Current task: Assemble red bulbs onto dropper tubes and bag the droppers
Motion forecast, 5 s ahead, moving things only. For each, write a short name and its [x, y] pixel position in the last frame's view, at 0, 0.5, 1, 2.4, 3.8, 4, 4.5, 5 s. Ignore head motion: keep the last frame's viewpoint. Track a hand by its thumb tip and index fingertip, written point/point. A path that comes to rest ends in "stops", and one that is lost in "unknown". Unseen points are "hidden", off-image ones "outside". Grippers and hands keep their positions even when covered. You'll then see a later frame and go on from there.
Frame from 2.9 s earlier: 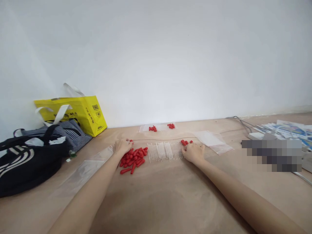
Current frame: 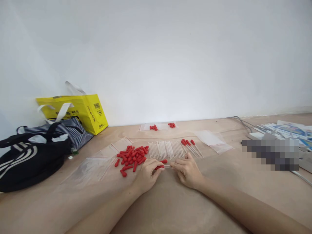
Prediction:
red rubber bulb: [159, 167] [160, 168] [161, 169] [187, 137] [191, 141] stops
clear dropper tube: [169, 166] [168, 168] [168, 169] [194, 143] hidden hidden [196, 150] [196, 150]
red rubber bulb: [164, 161] [164, 161] [164, 161] [164, 161] [160, 159] [158, 161] stops
clear dropper tube: hidden hidden hidden hidden [181, 151] [178, 149] [167, 158] [165, 161]
left hand: [163, 167]/[165, 170] [164, 168]/[164, 171] [165, 169]/[165, 172] [154, 163]/[156, 157] [158, 162]/[164, 156] [158, 163]/[161, 163] [156, 160]/[156, 158] [158, 161]/[161, 161]
right hand: [177, 168]/[171, 169] [176, 169]/[172, 173] [173, 169]/[168, 172] [195, 145]/[192, 146] [186, 147]/[186, 147] [181, 149]/[181, 151] [177, 162]/[170, 162] [175, 166]/[166, 162]

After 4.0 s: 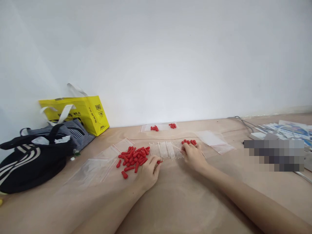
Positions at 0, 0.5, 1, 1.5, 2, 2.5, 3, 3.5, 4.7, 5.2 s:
red rubber bulb: [159, 162] [158, 159] [158, 161] [160, 167] [162, 172] [162, 170] [176, 142] [183, 144] stops
clear dropper tube: [179, 150] [169, 159] [167, 162] [169, 167] [169, 171] [169, 169] [184, 147] [189, 151] stops
red rubber bulb: [125, 175] [125, 175] [125, 175] [125, 175] [125, 175] [125, 175] [125, 175] [125, 175] [136, 172] [161, 165]
clear dropper tube: hidden hidden hidden hidden hidden hidden hidden hidden [181, 150] [174, 159]
left hand: [159, 164]/[163, 164] [157, 161]/[157, 159] [160, 162]/[162, 161] [163, 168]/[164, 169] [165, 172]/[166, 175] [165, 171]/[166, 172] [161, 168]/[158, 151] [158, 167]/[159, 165] [136, 174]/[137, 175] [167, 166]/[163, 165]
right hand: [183, 150]/[182, 152] [178, 163]/[171, 162] [176, 167]/[167, 163] [179, 168]/[172, 168] [177, 170]/[173, 173] [173, 169]/[169, 170] [186, 150]/[184, 151] [191, 148]/[190, 149] [182, 143]/[184, 147] [181, 163]/[174, 161]

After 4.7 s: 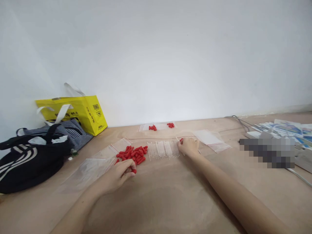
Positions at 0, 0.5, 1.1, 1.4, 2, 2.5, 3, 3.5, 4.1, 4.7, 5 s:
red rubber bulb: [134, 171] [158, 164] [158, 160] [159, 162] [160, 168] [161, 171] [158, 171] [179, 139] [182, 141] hidden hidden
clear dropper tube: [178, 149] [172, 158] [168, 161] [167, 162] [168, 167] [168, 170] [168, 169] [186, 146] [188, 148] hidden hidden
left hand: [134, 173]/[134, 174] [164, 165]/[161, 164] [164, 163]/[162, 161] [163, 163]/[163, 161] [164, 168]/[165, 171] [165, 171]/[167, 173] [165, 171]/[166, 175] [154, 162]/[153, 155] [143, 162]/[141, 161] [142, 161]/[140, 161] [141, 160]/[140, 162]
right hand: [180, 142]/[182, 146] [179, 162]/[171, 160] [174, 164]/[167, 162] [173, 166]/[168, 168] [177, 168]/[172, 170] [173, 170]/[170, 173] [173, 168]/[169, 169] [188, 147]/[185, 146] [193, 146]/[193, 147] [181, 149]/[181, 150] [183, 148]/[184, 151]

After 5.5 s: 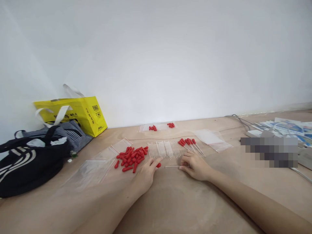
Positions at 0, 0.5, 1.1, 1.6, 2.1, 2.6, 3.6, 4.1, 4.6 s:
red rubber bulb: [158, 165] [157, 169] [158, 164] [158, 166] [159, 170] [160, 172] [188, 137] [193, 141] [193, 141]
clear dropper tube: [173, 167] [171, 165] [169, 161] [167, 165] [168, 169] [168, 171] [193, 144] [197, 147] hidden
left hand: [155, 168]/[163, 162] [155, 172]/[158, 168] [158, 165]/[159, 164] [161, 165]/[163, 167] [163, 171]/[165, 174] [164, 172]/[165, 178] [147, 159]/[146, 155] [142, 161]/[140, 158] [142, 159]/[141, 158]
right hand: [181, 168]/[183, 168] [175, 165]/[177, 165] [175, 163]/[171, 163] [172, 166]/[168, 169] [177, 169]/[172, 173] [174, 171]/[172, 175] [194, 145]/[192, 142] [195, 147]/[195, 146] [182, 151]/[184, 153]

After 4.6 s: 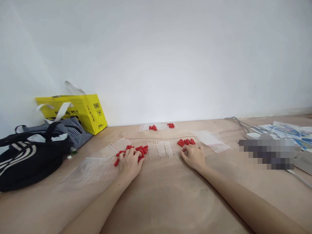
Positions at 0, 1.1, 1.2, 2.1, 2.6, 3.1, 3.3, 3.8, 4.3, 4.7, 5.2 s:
red rubber bulb: hidden [157, 163] [157, 163] [158, 164] [157, 163] [157, 164] [157, 167] [159, 171] [158, 170] [158, 172] [165, 152]
clear dropper tube: [179, 151] [176, 151] [170, 154] [170, 160] [166, 161] [165, 164] [165, 166] [166, 170] [166, 168] [166, 171] [174, 155]
left hand: [142, 158]/[140, 157] [158, 165]/[159, 166] [157, 165]/[158, 166] [159, 166]/[160, 166] [158, 164]/[160, 164] [159, 165]/[161, 167] [160, 167]/[161, 170] [163, 172]/[163, 176] [164, 170]/[163, 173] [164, 170]/[163, 176] [158, 165]/[158, 155]
right hand: [181, 151]/[184, 153] [178, 150]/[179, 153] [177, 154]/[178, 157] [175, 161]/[175, 163] [171, 165]/[168, 164] [171, 166]/[168, 168] [171, 167]/[168, 169] [173, 171]/[169, 175] [170, 168]/[166, 172] [169, 170]/[168, 174] [177, 155]/[176, 159]

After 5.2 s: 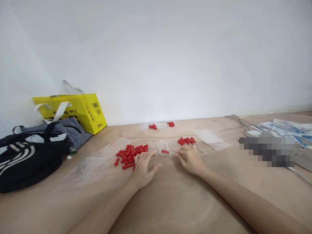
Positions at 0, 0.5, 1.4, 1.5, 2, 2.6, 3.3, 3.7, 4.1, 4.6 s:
red rubber bulb: [165, 151] [183, 139] hidden hidden hidden hidden hidden hidden hidden hidden
clear dropper tube: [175, 153] [188, 145] hidden hidden hidden hidden hidden hidden hidden hidden
red rubber bulb: hidden hidden hidden hidden [147, 161] [155, 167] [157, 160] [159, 161] [157, 167] [159, 172]
clear dropper tube: hidden hidden [177, 147] [177, 148] [175, 152] [171, 164] [169, 159] [167, 162] [166, 166] [167, 171]
left hand: [159, 165]/[158, 154] [144, 158]/[142, 154] [141, 160]/[134, 157] [140, 163]/[134, 161] [142, 163]/[147, 157] [154, 170]/[154, 166] [156, 162]/[159, 161] [158, 164]/[161, 165] [160, 167]/[161, 170] [164, 172]/[163, 176]
right hand: [177, 154]/[177, 158] [188, 144]/[188, 146] [180, 145]/[181, 147] [180, 145]/[181, 146] [180, 153]/[179, 156] [179, 165]/[178, 166] [175, 161]/[171, 160] [171, 164]/[167, 166] [172, 168]/[168, 171] [172, 171]/[169, 175]

